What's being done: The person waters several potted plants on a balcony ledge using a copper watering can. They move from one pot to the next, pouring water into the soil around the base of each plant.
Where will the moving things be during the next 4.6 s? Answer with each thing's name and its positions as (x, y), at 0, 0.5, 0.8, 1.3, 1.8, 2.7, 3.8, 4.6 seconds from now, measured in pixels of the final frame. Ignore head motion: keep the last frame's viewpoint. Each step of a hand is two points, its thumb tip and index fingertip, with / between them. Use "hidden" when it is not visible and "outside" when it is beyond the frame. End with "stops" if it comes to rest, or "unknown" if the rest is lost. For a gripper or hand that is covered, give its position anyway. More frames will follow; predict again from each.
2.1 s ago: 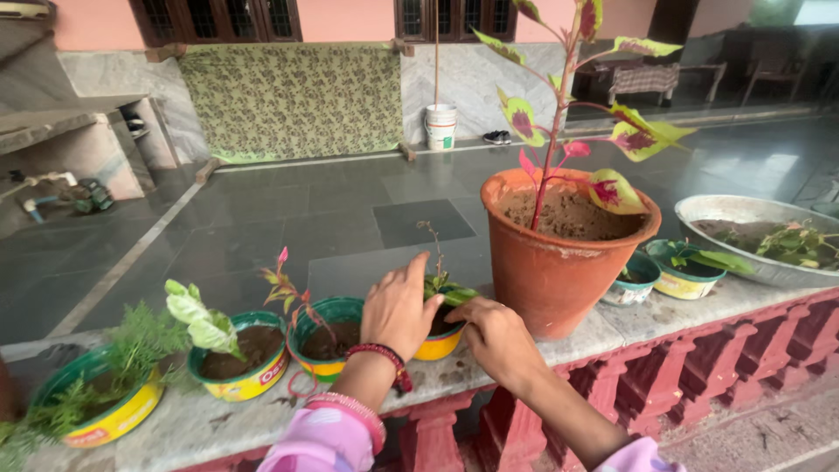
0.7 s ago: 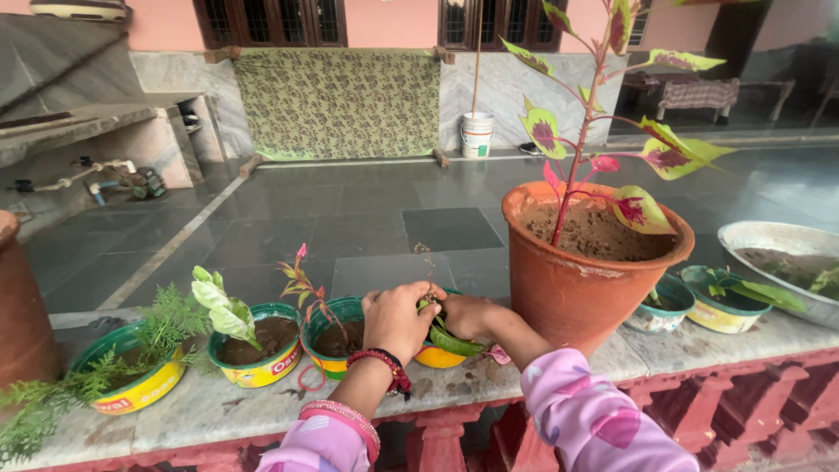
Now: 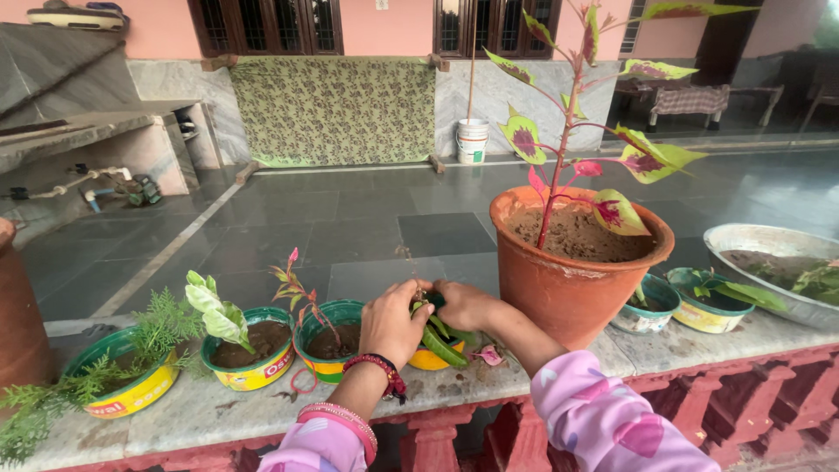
green seedling with thin dry stalk: (435, 325) (433, 321) (433, 321) (441, 328) (443, 319) (440, 303) (422, 312) (409, 326)
left hand: (430, 307)/(427, 287) (439, 314)/(407, 263) (382, 283)/(383, 273) (437, 344)/(417, 308) (429, 285)/(427, 286) (434, 289)/(426, 284) (356, 307)/(355, 305) (432, 339)/(406, 318)
right hand: (433, 309)/(430, 288) (457, 294)/(434, 280) (443, 239)/(436, 235) (439, 273)/(429, 266) (460, 295)/(450, 288) (414, 346)/(427, 352) (435, 274)/(449, 269) (392, 288)/(375, 286)

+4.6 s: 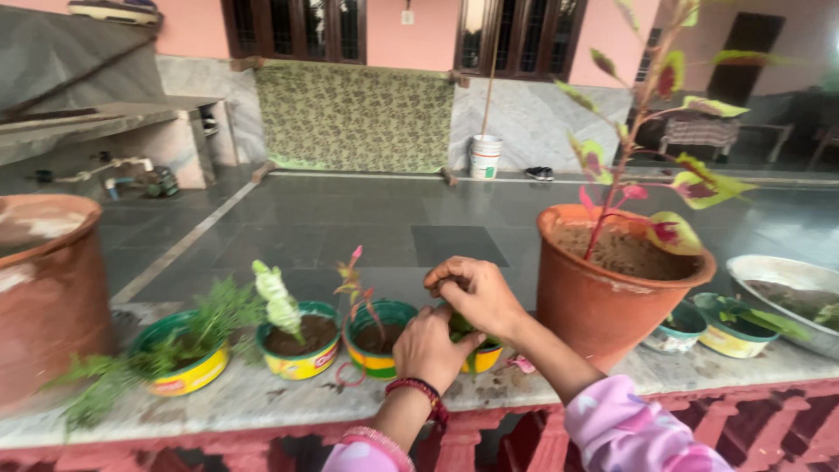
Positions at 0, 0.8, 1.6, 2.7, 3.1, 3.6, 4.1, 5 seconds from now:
green seedling with thin dry stalk: (463, 324) (487, 309) (488, 307) (481, 309) (479, 315) stops
left hand: (481, 338)/(455, 317) (474, 286)/(469, 287) (476, 290)/(473, 290) (481, 302)/(467, 286) (458, 302)/(454, 293) (380, 355)/(370, 345) (376, 358)/(379, 357) (278, 336)/(284, 329)
right hand: (448, 287)/(431, 284) (465, 376)/(475, 365) (471, 381)/(467, 343) (502, 341)/(489, 338) (501, 311)/(497, 302) (413, 362)/(404, 339) (414, 363)/(410, 360) (314, 368)/(301, 346)

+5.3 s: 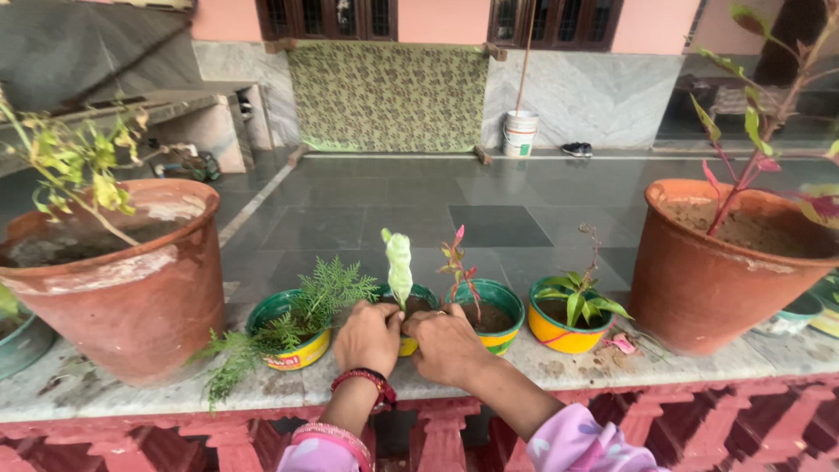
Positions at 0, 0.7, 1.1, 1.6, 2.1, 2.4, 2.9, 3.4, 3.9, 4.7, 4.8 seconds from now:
pale variegated leaf cutting: (399, 270) (399, 268) (397, 274) (405, 277) (406, 276) (414, 286) stops
left hand: (400, 313)/(397, 310) (408, 303)/(394, 305) (407, 311)/(393, 314) (408, 317)/(399, 318) (401, 314)/(392, 305) (377, 291)/(379, 287) (155, 279)/(143, 241) (44, 294)/(55, 284) outside/(16, 287) outside/(7, 303) outside/(22, 291)
right hand: (424, 353)/(406, 333) (420, 361)/(416, 342) (423, 361)/(413, 343) (424, 352)/(411, 333) (439, 334)/(418, 324) (437, 270)/(430, 265) (403, 232)/(388, 218) (176, 237)/(167, 230) (174, 253)/(187, 260) (16, 276)/(71, 294) (35, 309)/(83, 295)

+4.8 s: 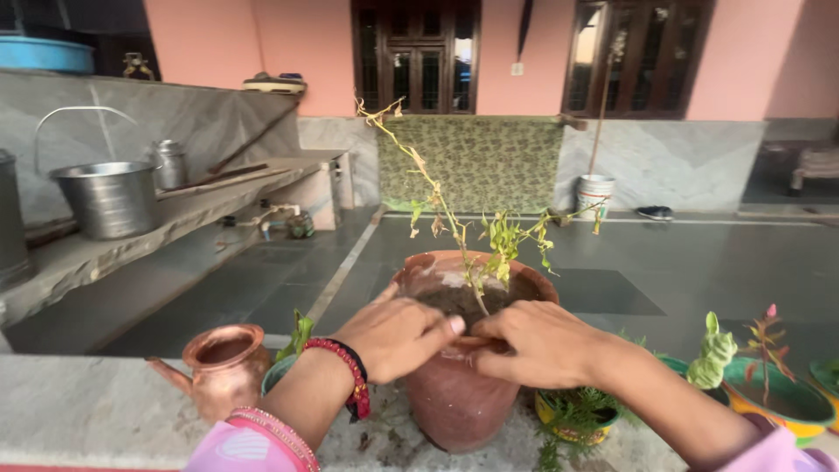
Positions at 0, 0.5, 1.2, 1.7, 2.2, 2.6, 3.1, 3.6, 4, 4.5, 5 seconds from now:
left hand: (455, 324)/(440, 343) (440, 306)/(423, 267) (423, 299)/(417, 268) (426, 305)/(416, 270) (423, 301)/(417, 266) (423, 299)/(416, 264) (420, 299)/(415, 264) (419, 299)/(411, 263) (422, 279)/(429, 268) (384, 287)/(390, 287) (303, 350)/(311, 339)
right hand: (492, 359)/(488, 349) (471, 382)/(499, 367) (449, 319)/(449, 337) (447, 324)/(450, 341) (442, 339)/(441, 339) (437, 346)/(430, 339) (457, 352)/(438, 337) (444, 317)/(437, 310) (435, 316)/(427, 311) (439, 315)/(425, 303) (431, 325)/(430, 314)

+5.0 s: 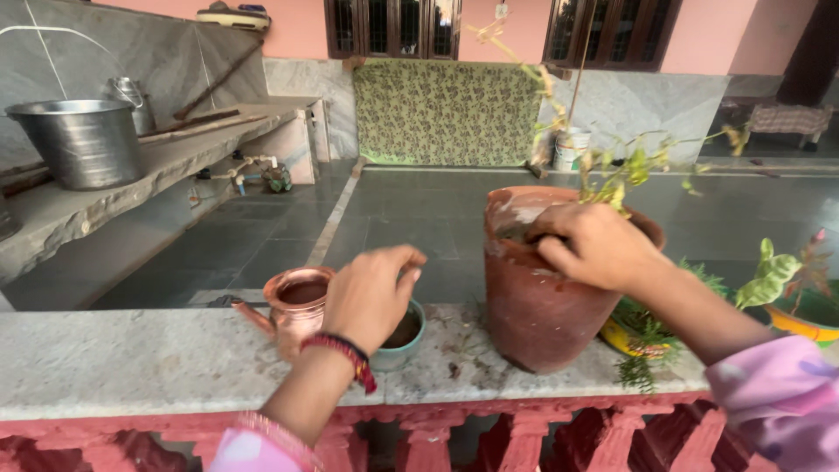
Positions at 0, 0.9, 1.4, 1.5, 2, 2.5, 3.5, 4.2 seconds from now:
copper watering pot with spout: (299, 309) (313, 307) (310, 330) (312, 334) (312, 327) (318, 320) (394, 231) (479, 218)
left hand: (416, 273)/(419, 263) (319, 320)/(326, 292) (271, 327)/(286, 308) (268, 334)/(287, 311) (305, 334)/(282, 301) (348, 317)/(277, 289) (396, 197)/(398, 167) (504, 167)/(508, 162)
right hand: (548, 245)/(538, 236) (548, 241)/(543, 225) (559, 243)/(560, 225) (561, 242)/(563, 225) (434, 241)/(428, 225) (365, 294)/(358, 278) (532, 207)/(510, 197) (561, 227)/(540, 228)

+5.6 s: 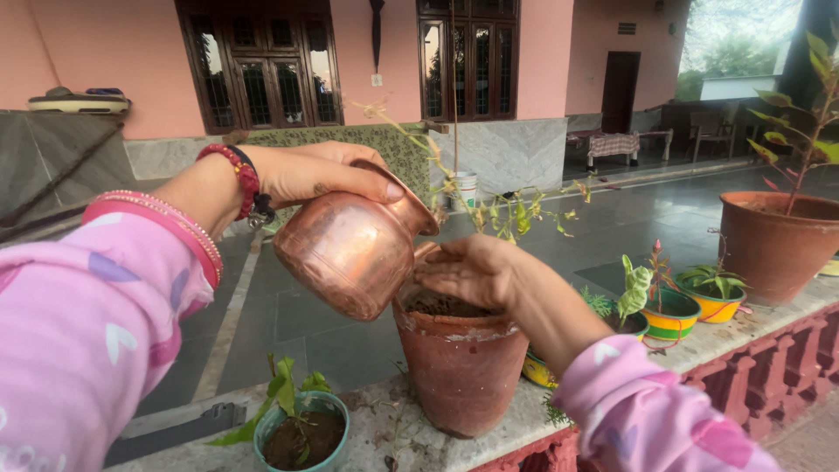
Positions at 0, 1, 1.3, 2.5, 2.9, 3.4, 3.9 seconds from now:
copper watering pot with spout: (354, 245) (354, 251) (354, 251) (360, 258) (358, 259) (364, 268) (354, 269)
left hand: (395, 194)/(395, 195) (393, 202)/(395, 203) (394, 200)/(396, 205) (401, 207)/(398, 213) (400, 208)/(401, 214) (402, 220)/(400, 223) (390, 223)/(393, 219)
right hand: (445, 245)/(426, 260) (429, 274)/(420, 271) (436, 285)/(426, 282) (431, 287)/(424, 282) (425, 286)/(420, 288) (426, 288)/(416, 285) (436, 281)/(419, 280)

